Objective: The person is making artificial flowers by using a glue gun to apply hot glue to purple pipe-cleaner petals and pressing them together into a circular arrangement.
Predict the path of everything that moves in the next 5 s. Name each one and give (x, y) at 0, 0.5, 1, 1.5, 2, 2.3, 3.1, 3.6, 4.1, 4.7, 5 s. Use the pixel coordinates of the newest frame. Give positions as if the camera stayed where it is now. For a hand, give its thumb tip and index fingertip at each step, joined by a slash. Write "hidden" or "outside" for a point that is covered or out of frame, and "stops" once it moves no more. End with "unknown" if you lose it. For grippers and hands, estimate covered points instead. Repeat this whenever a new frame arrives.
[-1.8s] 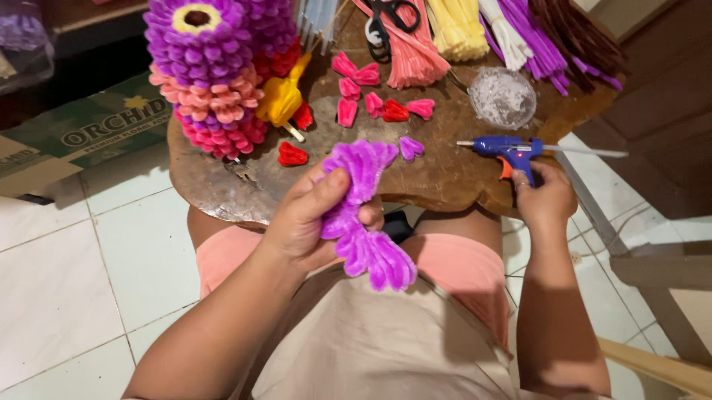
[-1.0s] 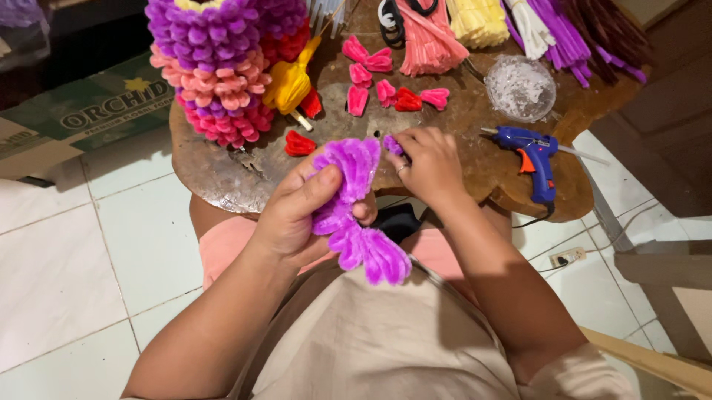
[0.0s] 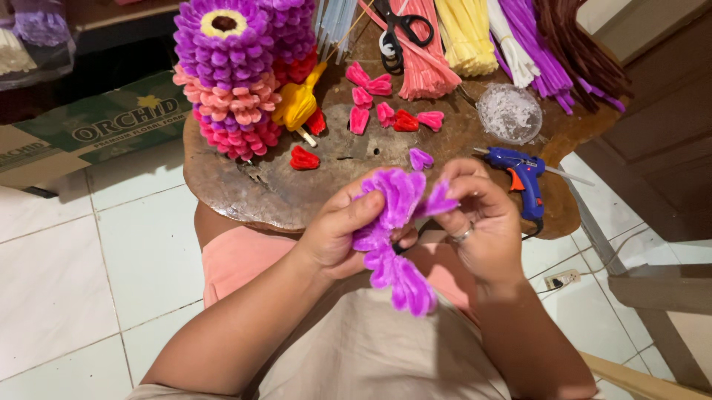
open ring of purple pipe-cleaner petals: (392, 236) (404, 263) (403, 267) (399, 258) (398, 251) (396, 255) (395, 249) (408, 233) (413, 220) (420, 210) (421, 212)
purple pipe-cleaner petal: (441, 200) (451, 210) (450, 227) (455, 243) (442, 244) (433, 249) hidden (477, 204) (477, 206) (483, 208) (483, 207)
left hand: (379, 199)/(405, 190) (392, 254)/(419, 217) (392, 262)/(420, 219) (386, 235)/(416, 204) (395, 204)/(414, 203) (385, 208)/(406, 214) (386, 200)/(407, 209) (402, 201)/(414, 178) (417, 197)/(418, 171) (432, 205)/(419, 180) (433, 202)/(423, 179)
right hand: (432, 209)/(444, 196) (456, 232)/(459, 214) (457, 241)/(466, 221) (444, 253)/(452, 222) (441, 251)/(440, 234) (446, 256)/(445, 237) (455, 260)/(439, 243) (466, 207)/(504, 166) (468, 206)/(511, 166) stops

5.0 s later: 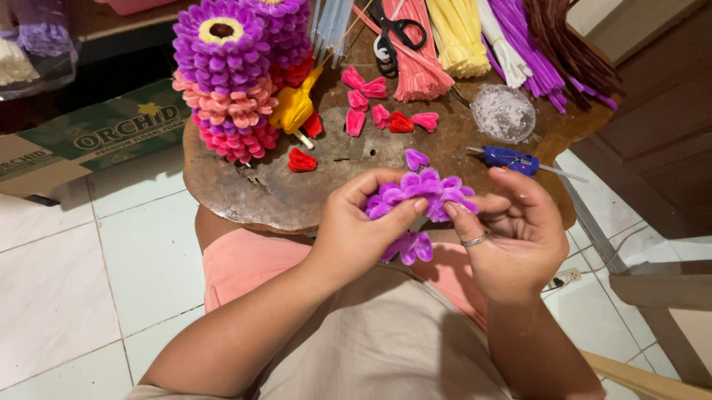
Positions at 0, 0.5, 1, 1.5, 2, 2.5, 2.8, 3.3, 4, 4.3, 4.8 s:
open ring of purple pipe-cleaner petals: (414, 210) (417, 213) (419, 212) (435, 206) (427, 206) (425, 202) (423, 204) (426, 196) (429, 197) (416, 205) (406, 209)
left hand: (425, 200)/(415, 178) (429, 204)/(420, 183) (422, 208)/(413, 185) (440, 202)/(430, 181) (430, 203)/(418, 181) (431, 210)/(421, 197) (431, 209)/(426, 196) (432, 200)/(431, 173) (436, 213)/(432, 156) (415, 202)/(417, 180) (395, 191)/(398, 173)
right hand: (456, 205)/(502, 168) (453, 207)/(501, 170) (457, 207)/(508, 173) (470, 194)/(519, 166) (467, 205)/(514, 161) (455, 210)/(513, 158) (452, 212)/(514, 164) (451, 210)/(550, 141) (456, 202)/(518, 135) (510, 173)/(513, 165) (514, 194)/(522, 186)

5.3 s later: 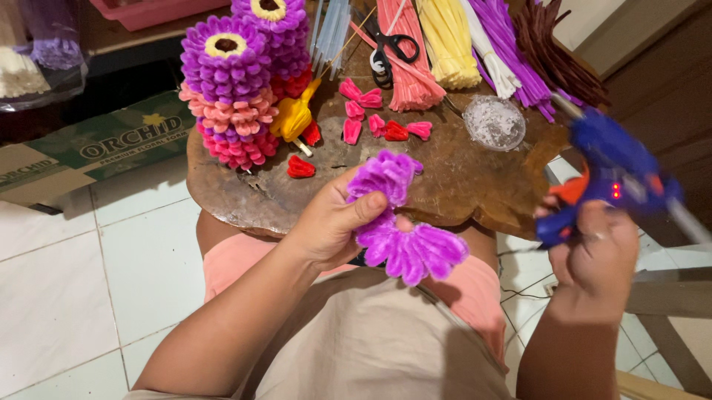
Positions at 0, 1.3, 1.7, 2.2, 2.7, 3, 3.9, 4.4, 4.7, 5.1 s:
blue hot glue gun: (614, 169) (528, 245) (544, 243) (568, 179) (522, 167) (514, 167) (497, 167) stops
open ring of purple pipe-cleaner petals: (400, 220) (405, 225) (411, 232) (386, 224) (374, 223) (373, 219) (357, 200) (354, 192) (352, 199) (354, 199)
left hand: (382, 202)/(392, 184) (390, 197)/(401, 181) (399, 208)/(409, 194) (363, 191)/(393, 183) (352, 193)/(370, 185) (352, 190)/(373, 182) (339, 172)/(349, 162) (331, 166)/(341, 158) (331, 175)/(340, 170) (335, 177)/(343, 175)
right hand: (589, 197)/(573, 192) (518, 272)/(514, 214) (523, 270)/(522, 207) (556, 197)/(565, 165) (529, 202)/(541, 174) (525, 202)/(532, 179) unknown

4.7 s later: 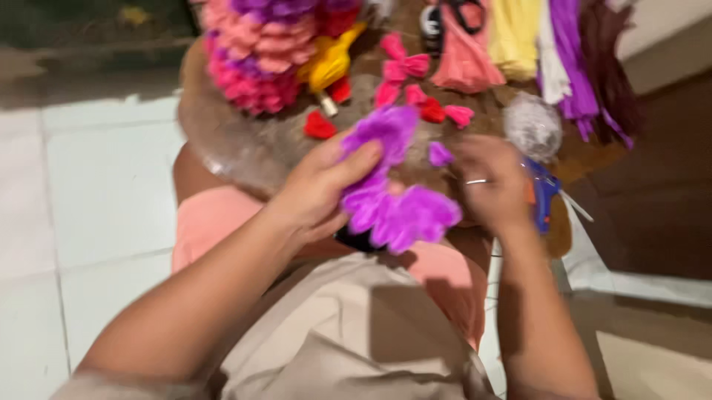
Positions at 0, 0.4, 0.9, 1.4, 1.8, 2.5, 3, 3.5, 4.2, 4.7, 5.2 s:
open ring of purple pipe-cleaner petals: (392, 183) (392, 183) (441, 257) (465, 289) (461, 248) (469, 212) (468, 206) (476, 206) (477, 218) (476, 226) (472, 228)
purple pipe-cleaner petal: (439, 154) (436, 158) (480, 191) (494, 197) (533, 195) (532, 196) (527, 196) (531, 197) (530, 200) (528, 203) hidden
left hand: (375, 148)/(384, 144) (377, 151)/(384, 150) (444, 233)/(462, 199) (468, 271)/(492, 229) (470, 220)/(484, 187) (477, 194)/(469, 163) (472, 187)/(465, 156) (481, 197)/(471, 170) (491, 207)/(483, 187) (492, 211)/(484, 202) (488, 211)/(484, 201)
right hand: (477, 167)/(468, 146) (438, 165)/(436, 157) (500, 185)/(500, 169) (493, 210)/(505, 196) (539, 202)/(550, 186) (528, 213)/(579, 169) (521, 215)/(580, 170) (520, 219)/(578, 172) (515, 218)/(576, 173) (507, 215)/(575, 173) (501, 215)/(567, 172)

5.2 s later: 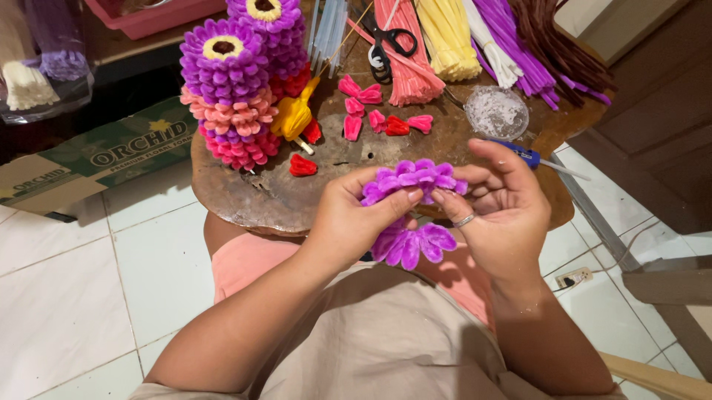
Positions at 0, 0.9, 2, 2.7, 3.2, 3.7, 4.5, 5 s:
open ring of purple pipe-cleaner petals: (413, 211) (419, 219) (456, 150) (447, 164) (465, 151) (473, 151) (413, 155) (414, 167)
left hand: (419, 194)/(416, 187) (422, 200)/(423, 184) (434, 141)/(413, 85) (443, 148)/(424, 99) (430, 149)/(399, 73) (111, 81)/(212, 95) (360, 164)/(379, 171) (387, 146)/(400, 153)
right hand: (435, 195)/(473, 146) (435, 202)/(477, 147) (452, 178)/(464, 157) (440, 163)/(451, 149) (465, 162)/(472, 144) (474, 157)/(483, 155) (406, 163)/(418, 156) (429, 169)/(425, 175)

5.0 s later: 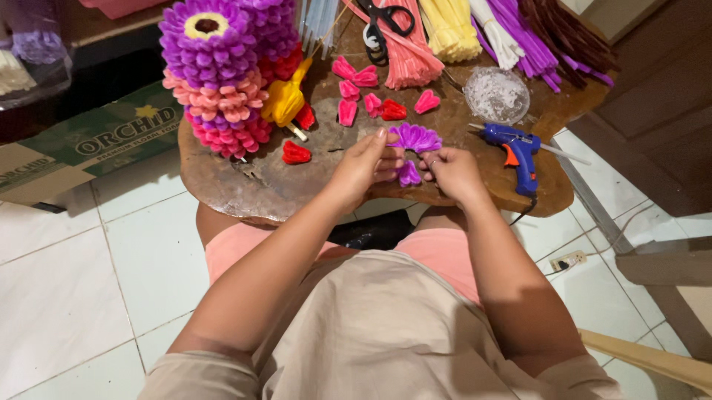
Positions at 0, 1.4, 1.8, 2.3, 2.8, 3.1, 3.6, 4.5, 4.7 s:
left hand: (384, 130)/(397, 138) (429, 196)/(449, 150) (457, 240)/(470, 168) (437, 221)/(452, 154) (446, 222)/(455, 168) (466, 219)/(471, 204) (461, 204)/(456, 198) (98, 195)/(88, 211) (197, 270)/(216, 253)
right hand: (427, 154)/(423, 160) (471, 175)/(470, 180) (483, 181)/(483, 186) (490, 182)/(486, 181) (488, 181)/(484, 188) (470, 198)/(475, 199) (459, 194)/(466, 193) outside/(677, 105) outside/(639, 119)

